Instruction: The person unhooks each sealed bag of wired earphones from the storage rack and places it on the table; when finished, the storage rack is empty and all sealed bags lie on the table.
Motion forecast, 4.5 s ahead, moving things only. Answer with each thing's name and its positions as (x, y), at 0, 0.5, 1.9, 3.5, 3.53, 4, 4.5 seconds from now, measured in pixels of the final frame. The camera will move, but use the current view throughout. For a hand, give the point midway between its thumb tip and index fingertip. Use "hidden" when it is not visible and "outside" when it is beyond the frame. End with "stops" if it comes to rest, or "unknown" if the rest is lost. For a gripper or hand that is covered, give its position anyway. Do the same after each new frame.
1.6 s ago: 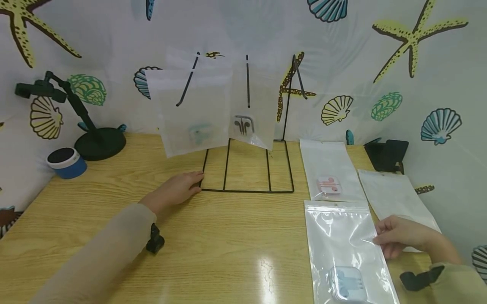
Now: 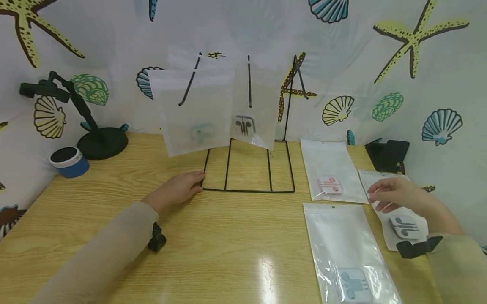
right hand: (343, 191) (323, 167) (272, 117) (259, 110) (259, 110) (262, 111) (265, 115)

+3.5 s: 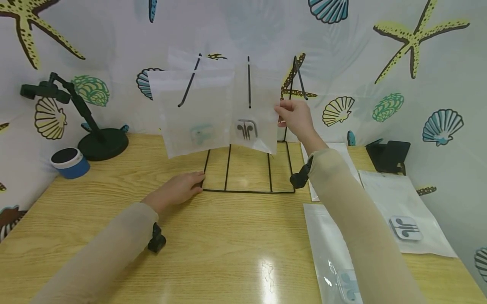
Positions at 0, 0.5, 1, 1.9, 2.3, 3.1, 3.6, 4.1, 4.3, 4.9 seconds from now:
sealed bag of black earphones: (255, 106) (256, 109) (259, 113) (260, 118) (260, 120) (260, 121) (261, 126) (262, 133) (263, 136) (263, 145)
right hand: (259, 111) (262, 112) (264, 116) (265, 121) (265, 122) (263, 124) (267, 128) (269, 134) (270, 136) (276, 144)

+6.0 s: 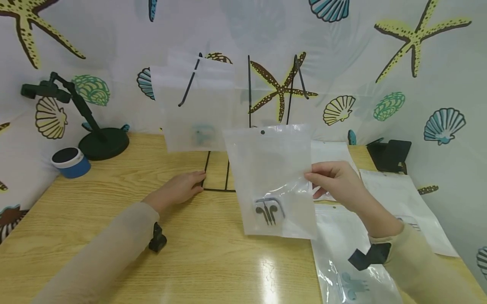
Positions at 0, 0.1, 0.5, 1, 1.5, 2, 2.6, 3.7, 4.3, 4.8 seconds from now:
sealed bag of black earphones: (272, 182) (272, 188) (274, 210) (270, 237) (272, 251) stops
right hand: (286, 174) (285, 180) (283, 196) (280, 215) (281, 227) (286, 224) (290, 185) (273, 186) stops

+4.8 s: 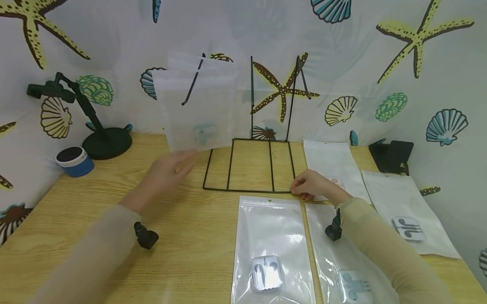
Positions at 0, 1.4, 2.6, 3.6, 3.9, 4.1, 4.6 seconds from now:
sealed bag of blue earphones: (197, 111) (197, 111) (196, 114) (193, 124) (192, 129) (191, 133) (186, 141)
left hand: (190, 157) (166, 122) (167, 127) (162, 136) (160, 139) (158, 142) (152, 147)

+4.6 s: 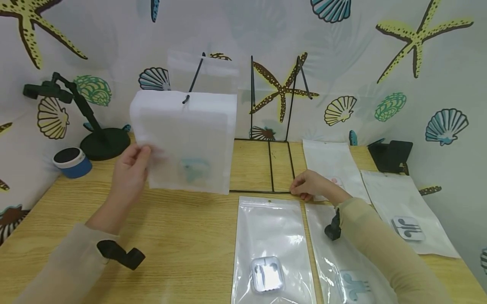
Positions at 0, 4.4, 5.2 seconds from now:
sealed bag of blue earphones: (185, 142) (169, 167) (169, 167)

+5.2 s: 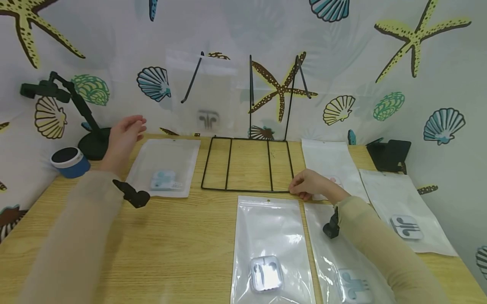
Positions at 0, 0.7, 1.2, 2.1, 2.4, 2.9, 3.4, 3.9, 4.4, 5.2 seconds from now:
sealed bag of black earphones: (203, 95) (203, 95) (203, 95) (199, 97) (199, 100) (198, 104) (198, 110) (195, 117) (192, 127) (188, 141)
left hand: (141, 121) (161, 106) (166, 101) (173, 104) (172, 104) (169, 106) (168, 111) (165, 117) (162, 124) (155, 138)

